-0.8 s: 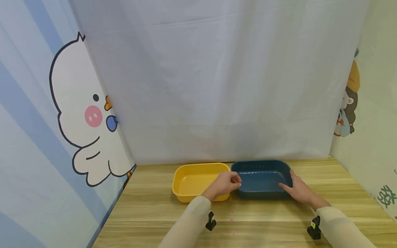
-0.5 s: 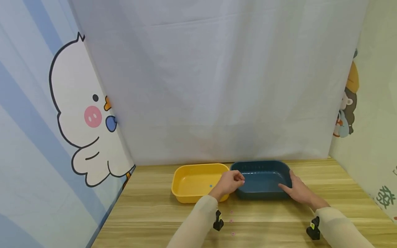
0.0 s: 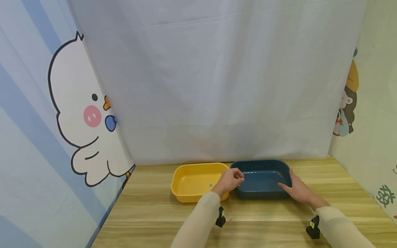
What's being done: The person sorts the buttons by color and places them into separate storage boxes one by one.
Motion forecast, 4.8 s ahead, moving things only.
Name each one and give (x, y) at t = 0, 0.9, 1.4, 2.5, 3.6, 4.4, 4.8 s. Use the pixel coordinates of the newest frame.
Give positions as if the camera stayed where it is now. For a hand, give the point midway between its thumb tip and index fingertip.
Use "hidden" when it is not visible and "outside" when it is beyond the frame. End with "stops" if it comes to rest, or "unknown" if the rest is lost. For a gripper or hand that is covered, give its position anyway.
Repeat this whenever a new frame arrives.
left hand: (239, 176) (240, 174) (239, 174) (237, 181) (229, 222) (230, 226) (229, 226)

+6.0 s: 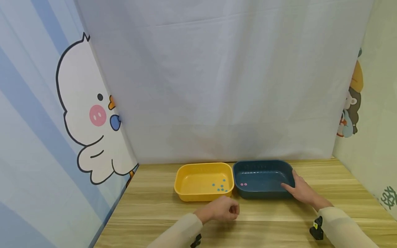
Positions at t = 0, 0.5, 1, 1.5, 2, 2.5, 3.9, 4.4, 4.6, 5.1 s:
small pink button: (237, 216) (240, 203) (246, 191) (249, 181) (248, 180) (248, 179) (247, 178) (247, 186) stops
left hand: (232, 210) (236, 199) (242, 186) (245, 177) (244, 176) (244, 175) (243, 173) (243, 176) (242, 183) (233, 204)

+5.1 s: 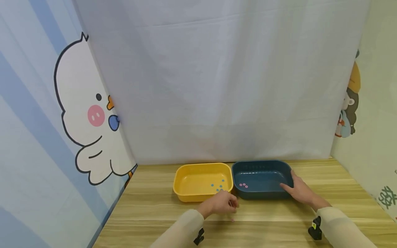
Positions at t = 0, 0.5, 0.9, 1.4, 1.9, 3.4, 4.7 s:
small pink button: (233, 220) (233, 220) (233, 221) (233, 220) (233, 220) (239, 199) (248, 180)
left hand: (233, 205) (229, 214) (229, 215) (229, 216) (228, 215) (235, 196) (244, 176)

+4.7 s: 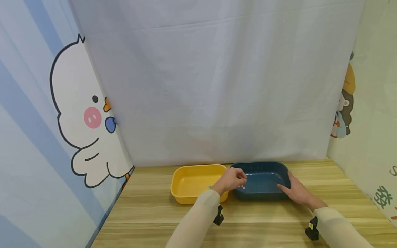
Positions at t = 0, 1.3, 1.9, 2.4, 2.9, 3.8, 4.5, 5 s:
left hand: (241, 177) (243, 176) (242, 175) (238, 186) (234, 198) (228, 208) stops

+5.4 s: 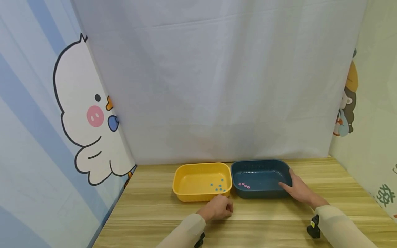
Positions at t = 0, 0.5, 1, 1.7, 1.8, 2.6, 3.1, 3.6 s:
small pink button: (231, 212) (233, 213) (236, 208) (238, 186) (238, 184) (244, 176) (249, 178) (250, 177)
left hand: (227, 208) (228, 208) (232, 204) (234, 183) (234, 181) (240, 172) (245, 174) (246, 173)

